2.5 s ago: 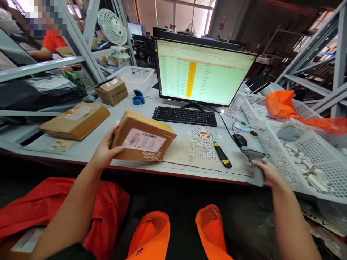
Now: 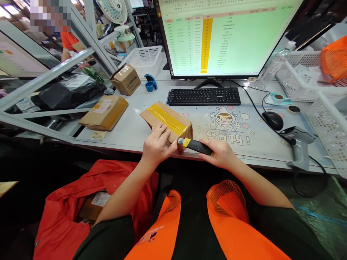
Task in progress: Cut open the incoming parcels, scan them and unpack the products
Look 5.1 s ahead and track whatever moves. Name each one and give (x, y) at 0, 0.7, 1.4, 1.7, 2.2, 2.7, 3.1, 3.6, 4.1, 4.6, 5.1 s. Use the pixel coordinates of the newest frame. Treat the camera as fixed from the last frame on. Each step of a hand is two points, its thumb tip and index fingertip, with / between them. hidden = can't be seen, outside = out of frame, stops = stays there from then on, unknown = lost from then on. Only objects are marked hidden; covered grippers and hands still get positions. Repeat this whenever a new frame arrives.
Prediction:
cardboard box with yellow tape stripe: (166, 123) (163, 126) (171, 122) (171, 123) (175, 123) (156, 124) (166, 130) (163, 125) (161, 130) (172, 133) (172, 134)
black and yellow utility knife: (196, 146) (234, 135) (199, 152) (198, 150) (215, 142) (237, 141) (210, 150) (198, 144) (232, 131) (201, 133) (195, 127)
left hand: (174, 141)/(172, 133) (154, 142)/(161, 134) (175, 138)/(179, 136) (175, 138)/(179, 136) (180, 136)/(184, 134) (150, 133)/(143, 128) (141, 121)/(147, 120) (176, 141)/(171, 135) (165, 146)/(162, 130) (189, 142)/(180, 134) (187, 141)/(179, 134)
right hand: (199, 155)/(198, 143) (233, 140)/(236, 134) (200, 159)/(203, 145) (200, 158)/(202, 145) (215, 146)/(219, 135) (236, 147)/(239, 140) (213, 155)/(212, 144) (200, 151)/(200, 138) (231, 136)/(231, 126) (206, 136)/(204, 128) (190, 130)/(205, 130)

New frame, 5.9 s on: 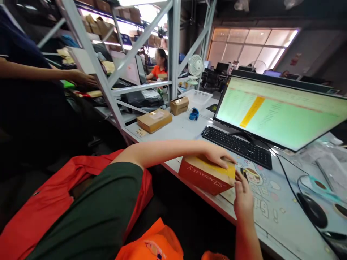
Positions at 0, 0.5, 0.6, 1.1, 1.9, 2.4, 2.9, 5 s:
cardboard box with yellow tape stripe: (207, 173) (208, 185) (208, 186) (210, 185) (211, 184) (213, 169) (210, 178) hidden
white Sbeauty product box: hidden hidden hidden hidden (223, 186) (216, 175) (211, 176) hidden
left hand: (227, 168)/(236, 168) (236, 163)/(232, 167) (236, 161)/(231, 166) (239, 166)/(230, 165) (215, 164)/(219, 159) (200, 187)/(200, 172) (175, 175)/(181, 166) unknown
right hand: (237, 180)/(238, 172) (239, 173)/(234, 170) (236, 171)/(233, 171) (247, 167)/(240, 173) (253, 169)/(244, 176) (251, 181)/(243, 182) (243, 202)/(235, 191) unknown

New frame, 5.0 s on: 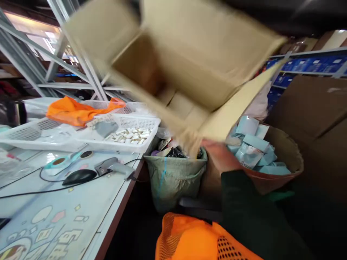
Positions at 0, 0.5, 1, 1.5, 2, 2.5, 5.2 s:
grey barcode scanner: (115, 168) (115, 168) (115, 168) (115, 168) (112, 172) (90, 251) (106, 180)
right hand: (190, 100)/(193, 93) (164, 145)/(162, 140) outside (58, 229)/(54, 218) (101, 193)/(110, 184) outside outside

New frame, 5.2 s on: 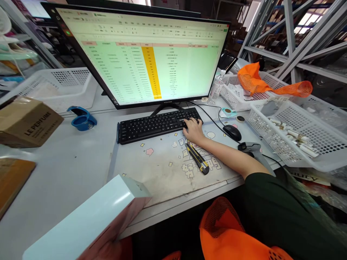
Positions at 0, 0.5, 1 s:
white Sbeauty product box: hidden (94, 225) (98, 218)
right hand: (184, 128)/(184, 120) (173, 123)/(174, 116) (182, 132)/(181, 125)

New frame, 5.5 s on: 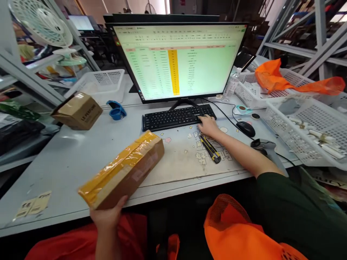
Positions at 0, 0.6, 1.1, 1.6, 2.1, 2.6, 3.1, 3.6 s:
flat taped cardboard parcel: hidden (135, 162) (164, 175) (165, 171) (165, 168) (164, 169) (165, 169) (146, 166)
black and yellow utility knife: (210, 148) (207, 146) (228, 169) (214, 184) (204, 183) (203, 185) (210, 163) (238, 165)
right hand: (199, 124)/(198, 117) (205, 150)/(212, 146) (235, 179)/(229, 166) (222, 191)/(211, 180) (216, 193)/(203, 176) (217, 193)/(203, 177) (217, 171)/(208, 157) (242, 171)/(235, 159)

